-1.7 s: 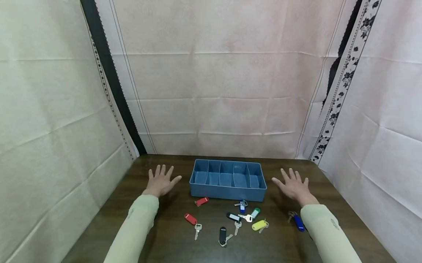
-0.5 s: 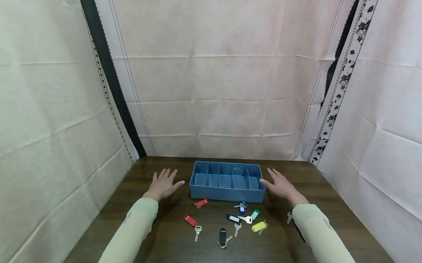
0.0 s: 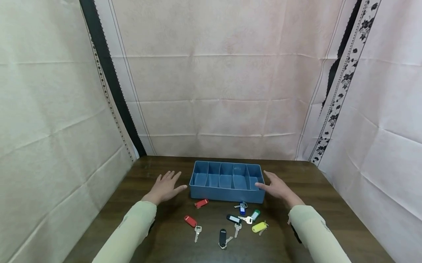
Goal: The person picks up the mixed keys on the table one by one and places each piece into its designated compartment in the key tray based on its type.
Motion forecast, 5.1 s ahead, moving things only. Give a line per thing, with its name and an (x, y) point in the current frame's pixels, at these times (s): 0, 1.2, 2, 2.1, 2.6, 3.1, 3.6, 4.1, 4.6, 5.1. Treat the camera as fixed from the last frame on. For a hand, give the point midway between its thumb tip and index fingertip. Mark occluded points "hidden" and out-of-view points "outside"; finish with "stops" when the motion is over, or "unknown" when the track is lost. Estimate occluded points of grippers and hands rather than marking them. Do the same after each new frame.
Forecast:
key with red tag: (193, 225) (193, 225) (193, 225) (193, 225) (194, 225) (194, 224) (195, 225) (195, 219) (196, 200) (197, 178)
left hand: (181, 180) (187, 209) (189, 219) (189, 219) (189, 221) (194, 223) (195, 226) (195, 216) (195, 195) (195, 171)

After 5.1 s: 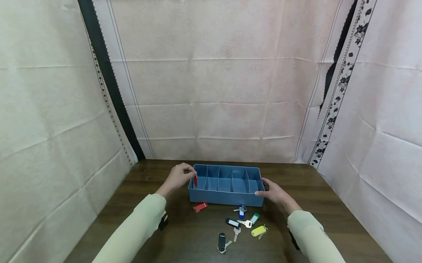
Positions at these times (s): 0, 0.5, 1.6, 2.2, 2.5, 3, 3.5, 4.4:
key with red tag: (196, 181) (199, 171) (201, 183) stops
left hand: (194, 174) (197, 164) (191, 166) (182, 179) (182, 188) (190, 206) (192, 207) (193, 209)

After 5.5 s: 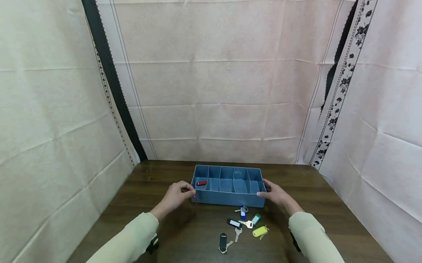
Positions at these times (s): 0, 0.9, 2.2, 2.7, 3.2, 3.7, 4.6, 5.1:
key with red tag: (196, 199) (198, 177) (201, 184) stops
left hand: (193, 192) (197, 170) (198, 165) (202, 174) (208, 192) (217, 217) (220, 246) (221, 247)

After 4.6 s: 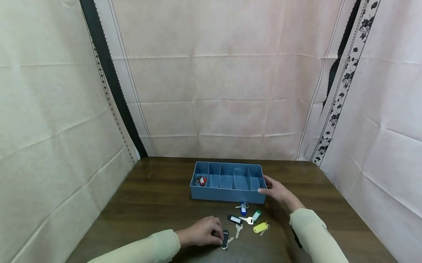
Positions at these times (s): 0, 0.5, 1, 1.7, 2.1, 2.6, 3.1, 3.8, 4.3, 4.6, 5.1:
key with black tag: (226, 240) (227, 237) (225, 235) (226, 232) (215, 220) (212, 190) (210, 174) (214, 184) stops
left hand: (221, 243) (221, 244) (219, 238) (222, 239) (219, 215) (212, 183) (210, 166) (212, 157) (211, 159) (212, 160) (218, 164)

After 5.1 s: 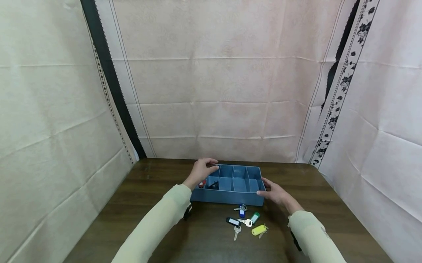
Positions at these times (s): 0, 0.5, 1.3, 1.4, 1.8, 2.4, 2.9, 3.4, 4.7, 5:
key with black tag: (235, 225) (235, 225) (235, 225) (235, 225) (235, 225) (236, 227) (236, 227) (236, 226) (224, 205) (216, 188)
left hand: (217, 165) (219, 171) (227, 196) (228, 201) (234, 218) (238, 225) (238, 227) (237, 226) (226, 197) (216, 181)

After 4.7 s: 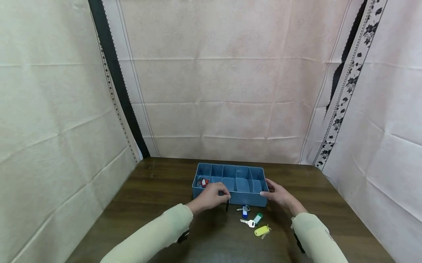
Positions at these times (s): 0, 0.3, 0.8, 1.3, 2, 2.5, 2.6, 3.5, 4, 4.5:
key with black tag: (228, 205) (220, 188) (213, 170) (217, 181) stops
left hand: (229, 197) (220, 181) (213, 162) (207, 164) (201, 177) stops
right hand: (261, 185) (261, 186) (261, 185) (261, 185) (261, 186) (276, 184) (281, 184) (301, 213) (298, 220) (297, 219)

